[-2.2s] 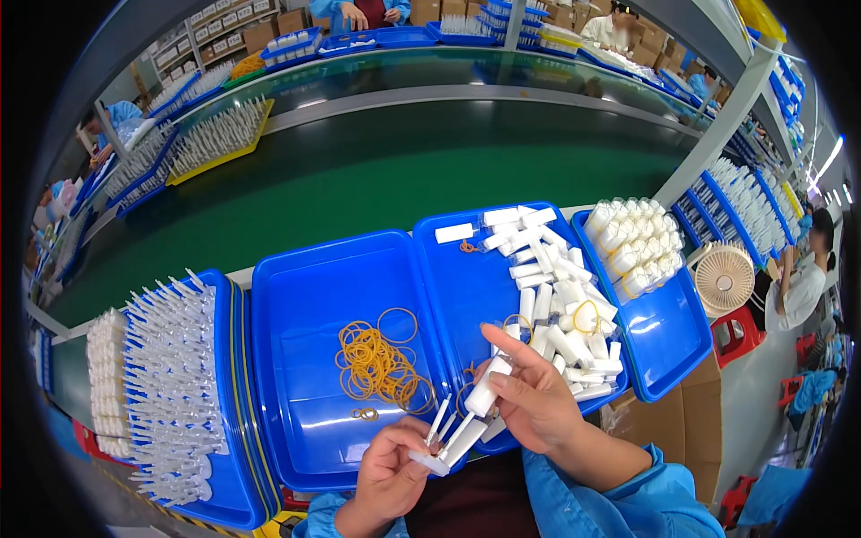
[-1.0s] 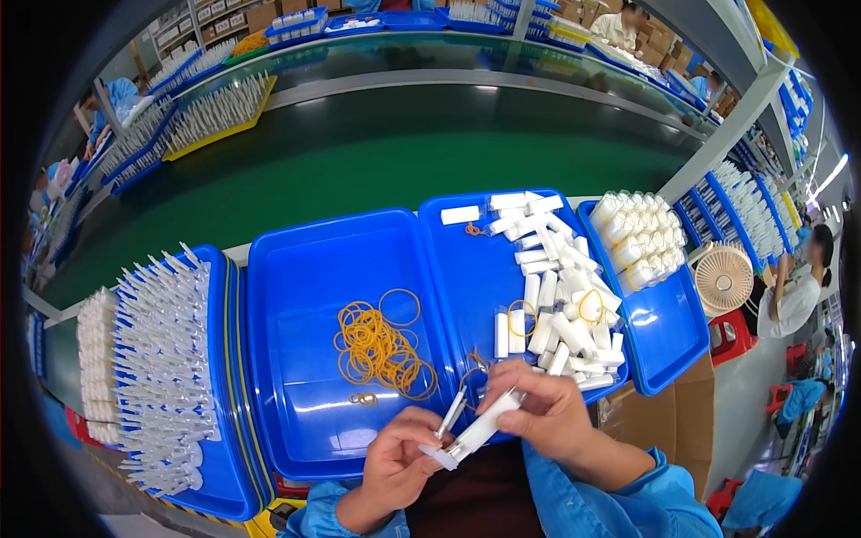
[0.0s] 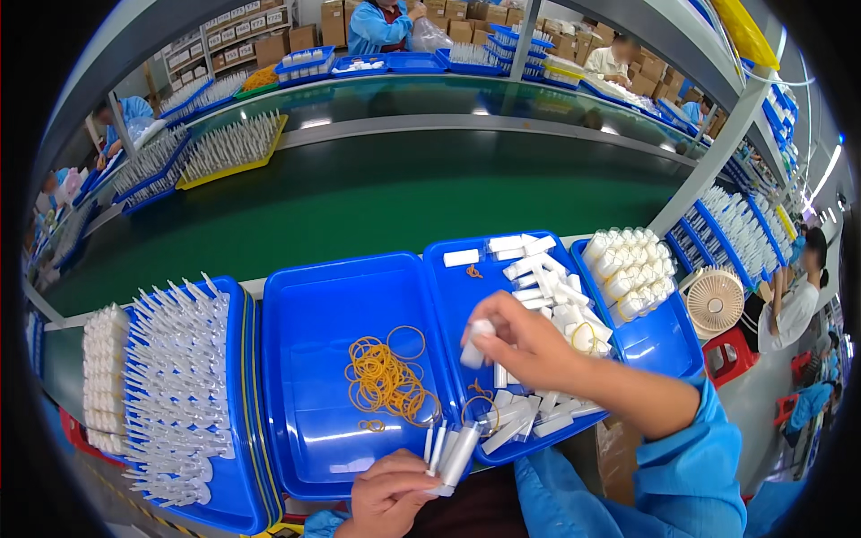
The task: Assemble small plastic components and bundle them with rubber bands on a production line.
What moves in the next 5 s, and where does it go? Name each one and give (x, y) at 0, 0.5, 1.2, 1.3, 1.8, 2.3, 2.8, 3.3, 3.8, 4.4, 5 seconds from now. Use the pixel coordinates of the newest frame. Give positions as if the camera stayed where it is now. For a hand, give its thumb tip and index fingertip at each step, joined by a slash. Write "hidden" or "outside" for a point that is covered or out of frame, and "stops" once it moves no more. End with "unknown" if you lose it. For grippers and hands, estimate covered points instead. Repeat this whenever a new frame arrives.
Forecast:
white four-pronged plastic base: (435, 484) (458, 477) (451, 475) (446, 472) (441, 462) (429, 447) (420, 458) (462, 477) (463, 475) (473, 490) (474, 503)
white tube with clear casing: (460, 455) (483, 452) (483, 468) (478, 468) (471, 444) (453, 419) (435, 425) (483, 448) (486, 445) (501, 463) (503, 478)
white tube with clear casing: (476, 344) (494, 401) (492, 433) (491, 439) (468, 426) (440, 413) (433, 417) (451, 437) (455, 435) (469, 455) (474, 467)
white tube with clear casing: (463, 257) (463, 257) (463, 257) (463, 257) (463, 257) (464, 274) (464, 292) (492, 382) (488, 380) (502, 423) (508, 444)
left hand: (437, 488)/(434, 482) (457, 478)/(460, 475) (443, 494)/(460, 498) (439, 493)/(456, 497) (444, 463)/(428, 450) (428, 449)/(421, 438) (426, 464)/(422, 457) (470, 489)/(465, 478) (472, 487)/(472, 477) (478, 503)/(484, 491) (484, 509)/(486, 499)
right hand: (477, 345)/(473, 321) (497, 394)/(478, 348) (498, 436)/(473, 402) (497, 440)/(469, 408) (473, 429)/(452, 401) (445, 277)/(443, 262) (464, 296)/(466, 289) (495, 389)/(475, 335) (493, 365)/(471, 329) (512, 418)/(488, 380) (518, 440)/(496, 406)

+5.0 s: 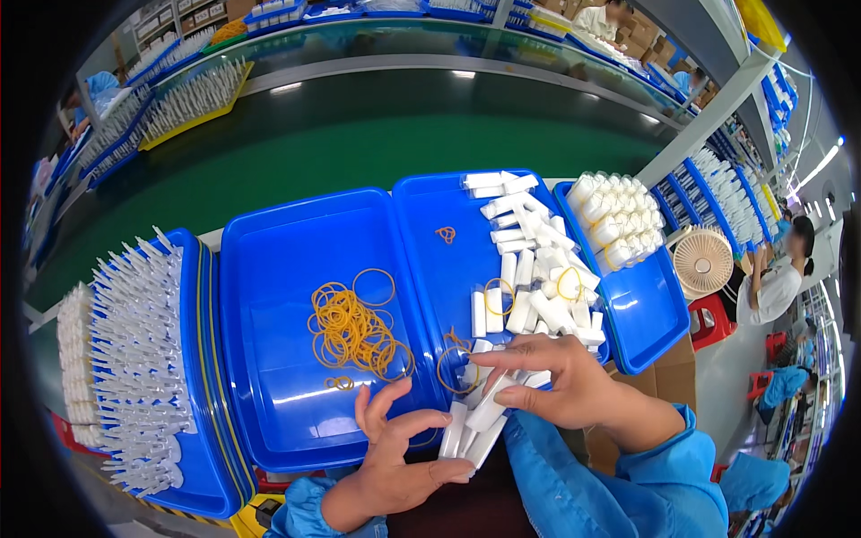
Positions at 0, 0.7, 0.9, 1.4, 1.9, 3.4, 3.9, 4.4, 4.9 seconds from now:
white four-pronged plastic base: (456, 469) (434, 493) (422, 473) (396, 446) (422, 460) (664, 265) (657, 245) (663, 250) (663, 250)
white tube with clear casing: (486, 441) (446, 460) (433, 465) (401, 438) (431, 458) (676, 258) (674, 251) (672, 243) (672, 243)
white tube with clear casing: hidden hidden (408, 461) (378, 441) (410, 462) (668, 257) hidden hidden hidden
white tube with clear casing: (453, 429) (420, 442) (409, 446) (375, 424) (409, 445) (668, 255) hidden hidden hidden
white tube with clear casing: (491, 403) (446, 438) (433, 447) (393, 421) (431, 443) (675, 256) hidden hidden hidden
yellow rubber band: (496, 297) (496, 297) (494, 310) (487, 346) (478, 392) (665, 261) hidden hidden hidden
white four-pronged plastic base: hidden hidden hidden hidden hidden hidden hidden (327, 436) (421, 431)
left hand: (467, 476)/(469, 466) outside/(493, 424) (463, 497)/(454, 455) (433, 451)/(413, 430) (456, 465)/(405, 367) (175, 433)/(165, 407) (166, 424)/(156, 413) (324, 444)/(305, 436) (419, 443)/(416, 431)
right hand: (503, 399)/(476, 360) (480, 517)/(443, 502) (489, 294)/(483, 269) (477, 364)/(481, 355) (582, 315)/(549, 337) (668, 256)/(685, 243) (659, 230)/(670, 223) (573, 290)/(575, 267) (480, 310)/(467, 273)

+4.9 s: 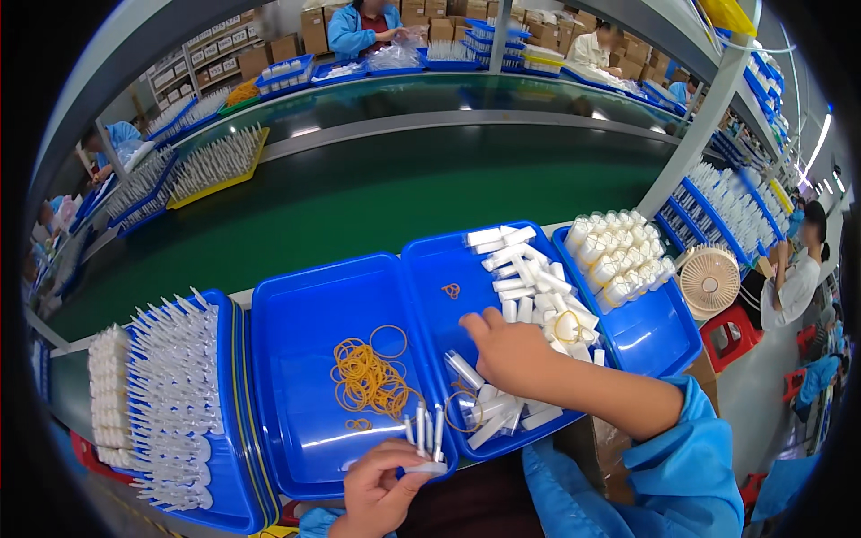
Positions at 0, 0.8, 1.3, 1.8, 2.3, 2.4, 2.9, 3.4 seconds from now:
white four-pronged plastic base: (426, 464) (459, 472) (469, 489) (446, 480) (428, 477) (435, 479) (459, 480) (463, 478)
white tube with clear casing: (486, 374) (498, 401) (515, 449) (462, 450) (449, 442) (460, 443) (489, 453) (488, 454)
white tube with clear casing: hidden hidden hidden hidden (489, 293) (489, 338) (505, 401) (502, 409)
left hand: (425, 474)/(421, 463) (458, 475)/(462, 472) (466, 498)/(472, 502) (448, 480)/(437, 472) (433, 478)/(430, 471) (440, 482)/(439, 473) (461, 488)/(462, 483) (466, 485)/(469, 483)
right hand: (484, 357)/(469, 325) (502, 395)/(490, 346) (515, 443)/(503, 399) (507, 374)/(498, 330) (487, 301)/(489, 290) (480, 339)/(479, 336) (518, 373)/(506, 369) (506, 380)/(505, 388)

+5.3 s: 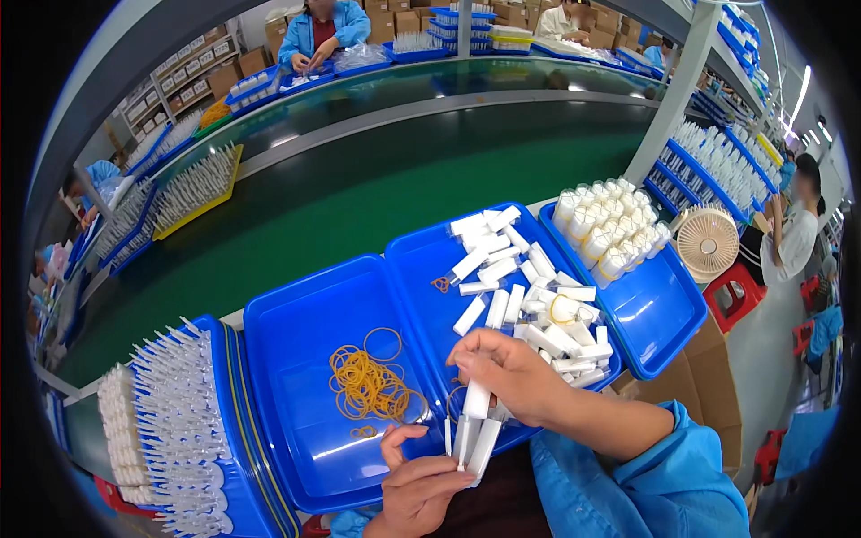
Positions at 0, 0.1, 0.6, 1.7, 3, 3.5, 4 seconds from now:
white four-pronged plastic base: (461, 476) (462, 475) (465, 483) (470, 487) (485, 483) (495, 495) (498, 498)
white tube with clear casing: (483, 449) (483, 447) (489, 460) (481, 461) (510, 452) (522, 464) (525, 471)
white tube with clear casing: (467, 438) (467, 438) (465, 445) (463, 453) (490, 444) (501, 457) (506, 462)
white tube with clear casing: (478, 393) (478, 391) (492, 413) (470, 448) (471, 438) (482, 448) (488, 453)
white tube with clear casing: hidden hidden hidden hidden (514, 405) (522, 416) (526, 426)
left hand: (460, 475)/(462, 476) (460, 474)/(465, 474) (469, 491)/(475, 489) (467, 484)/(452, 474) (483, 491)/(480, 481) (495, 502)/(491, 495) (495, 507)/(490, 498)
right hand: (459, 358)/(452, 364) (461, 351)/(457, 363) (483, 391)/(487, 386) (462, 428)/(454, 425) (486, 398)/(486, 391) (497, 405)/(498, 406) (501, 414)/(502, 410)

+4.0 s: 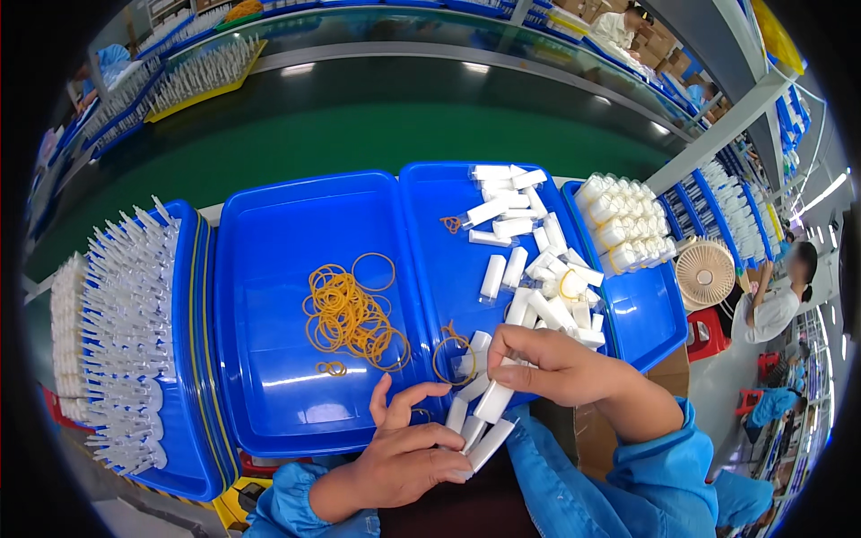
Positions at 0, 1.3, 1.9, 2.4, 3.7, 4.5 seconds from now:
white four-pronged plastic base: (457, 468) (407, 435) (430, 444) (430, 434) (626, 284) (626, 284)
white tube with clear casing: (490, 444) (416, 423) (442, 446) (441, 436) (637, 280) (637, 280)
white tube with clear casing: (472, 430) (415, 407) (440, 427) (440, 416) (638, 274) hidden
white tube with clear casing: (455, 417) (396, 409) (421, 429) (420, 418) (632, 272) hidden
white tube with clear casing: (496, 397) (398, 426) (424, 447) (422, 437) (631, 279) hidden
yellow rubber band: (455, 360) (453, 352) (462, 400) (460, 425) hidden hidden
yellow rubber band: (573, 284) (573, 284) (573, 284) hidden (567, 286) (454, 294)
left hand: (468, 480)/(465, 470) (435, 450)/(426, 430) (445, 461)/(400, 360) (450, 434)/(358, 357) (140, 412)/(129, 399) (111, 445)/(96, 433)
right hand: (499, 377)/(496, 373) (457, 338)/(462, 327) (582, 324)/(553, 353) (520, 440)/(471, 366) (560, 308)/(568, 273) (494, 286)/(494, 270)

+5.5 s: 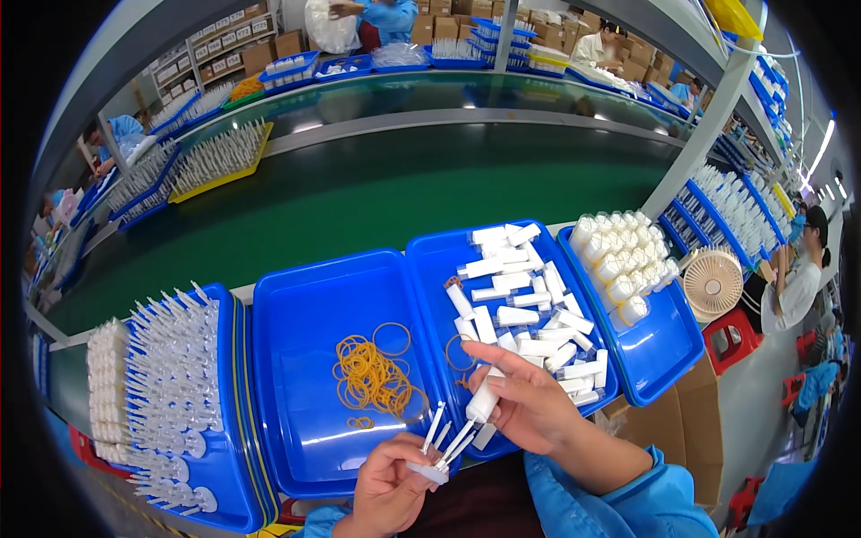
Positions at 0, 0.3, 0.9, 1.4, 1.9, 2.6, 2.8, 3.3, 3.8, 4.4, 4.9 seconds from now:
white four-pronged plastic base: (429, 469) (427, 460) (437, 477) (425, 488) (423, 470) (453, 470) (462, 481) (443, 489) (426, 480) (447, 468) (447, 468)
white tube with clear casing: (486, 395) (485, 398) (503, 434) (454, 461) (444, 441) (474, 448) (487, 460) (461, 471) (444, 445) (472, 437) (471, 441)
white tube with clear casing: hidden hidden (492, 292) (492, 292) (489, 293) (492, 403) (501, 419) (471, 455) (439, 445) (444, 434) (446, 435)
white tube with clear casing: (459, 300) (459, 300) (459, 300) (459, 300) (459, 300) (459, 300) (459, 300) (459, 300) (465, 290) (466, 381) (477, 398)
left hand: (427, 480)/(418, 461) (420, 466)/(419, 449) (435, 484)/(431, 470) (424, 492)/(415, 475) (423, 472)/(411, 456) (457, 482)/(450, 475) (464, 487)/(467, 488) (450, 488)/(436, 478) (433, 482)/(423, 475) (452, 472)/(450, 471) (454, 475)/(454, 473)
right hand: (492, 379)/(468, 349) (492, 392)/(485, 378) (510, 428)/(501, 419) (464, 466)/(434, 436) (515, 316)/(503, 293) (491, 400)/(492, 385) (501, 412)/(501, 405) (463, 459)/(467, 451) (466, 303)/(465, 269) (460, 374)/(439, 335) (475, 392)/(479, 377)

